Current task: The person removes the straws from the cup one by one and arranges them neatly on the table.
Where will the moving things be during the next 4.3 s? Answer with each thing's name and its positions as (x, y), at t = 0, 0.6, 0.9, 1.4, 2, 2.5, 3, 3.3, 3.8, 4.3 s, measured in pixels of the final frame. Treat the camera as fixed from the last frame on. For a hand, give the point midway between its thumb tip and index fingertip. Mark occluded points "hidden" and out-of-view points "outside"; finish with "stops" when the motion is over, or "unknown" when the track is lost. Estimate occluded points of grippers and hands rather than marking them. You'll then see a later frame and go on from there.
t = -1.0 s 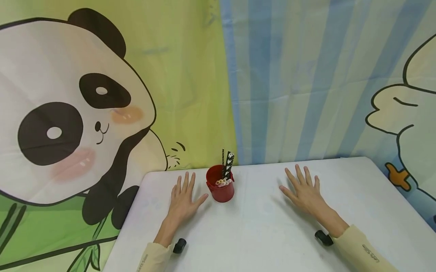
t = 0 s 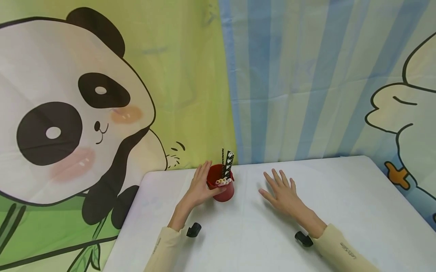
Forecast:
right hand: (262, 183) (254, 184) (250, 185) (243, 186) (230, 185) (226, 185) (226, 184) (226, 182) (228, 179) (231, 175)

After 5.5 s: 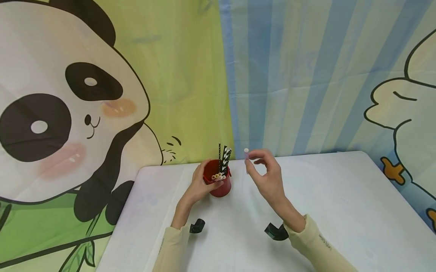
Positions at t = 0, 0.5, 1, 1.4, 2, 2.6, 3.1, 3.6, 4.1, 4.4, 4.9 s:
lavender straw: (247, 163) (252, 168) (254, 170) (261, 174) stops
right hand: (245, 160) (244, 166) (247, 171) (248, 173) (248, 173) (249, 174) (249, 175) (246, 175) (246, 172) (242, 172) (236, 176)

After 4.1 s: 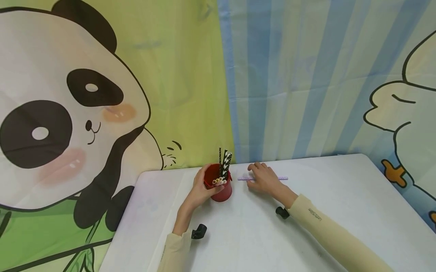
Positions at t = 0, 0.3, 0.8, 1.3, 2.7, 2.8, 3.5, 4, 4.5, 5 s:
black-and-white striped straw: hidden hidden hidden (222, 183) (224, 181) (224, 180) (226, 177) (228, 176) (231, 173) (234, 172)
right hand: (247, 176) (243, 176) (237, 180) (226, 184) (221, 185) (221, 184) (225, 179) (229, 175) (234, 172) (238, 169)

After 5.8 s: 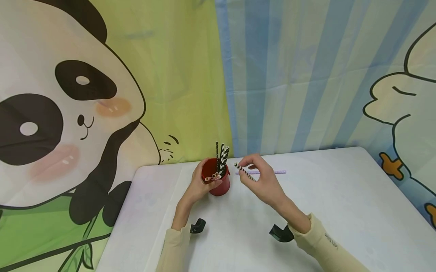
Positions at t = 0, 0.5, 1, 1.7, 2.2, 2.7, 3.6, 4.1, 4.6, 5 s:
black-and-white striped straw: (248, 175) (249, 180) (258, 183) (262, 182) (262, 179) stops
right hand: (238, 170) (239, 179) (241, 184) (246, 182) (247, 179) (246, 179) (245, 179) (245, 179) (242, 179) (238, 180)

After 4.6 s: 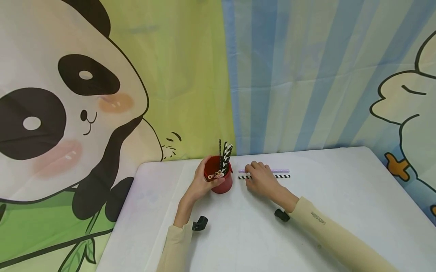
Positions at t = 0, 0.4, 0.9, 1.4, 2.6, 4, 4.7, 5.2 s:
pink-and-white striped straw: (222, 175) (222, 175) (222, 175) (222, 176) (221, 174) (226, 169) (231, 168) (238, 166)
right hand: (245, 177) (241, 178) (234, 181) (223, 180) (219, 178) (225, 170) (233, 166) (240, 163)

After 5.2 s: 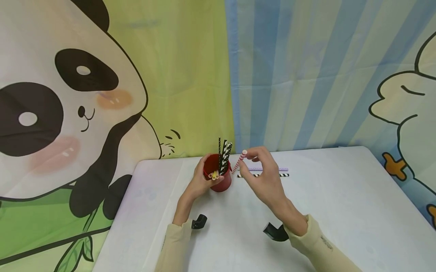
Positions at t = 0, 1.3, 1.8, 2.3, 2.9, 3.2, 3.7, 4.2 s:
pink-and-white striped straw: (238, 164) (250, 175) (262, 182) stops
right hand: (240, 161) (242, 176) (246, 183) stops

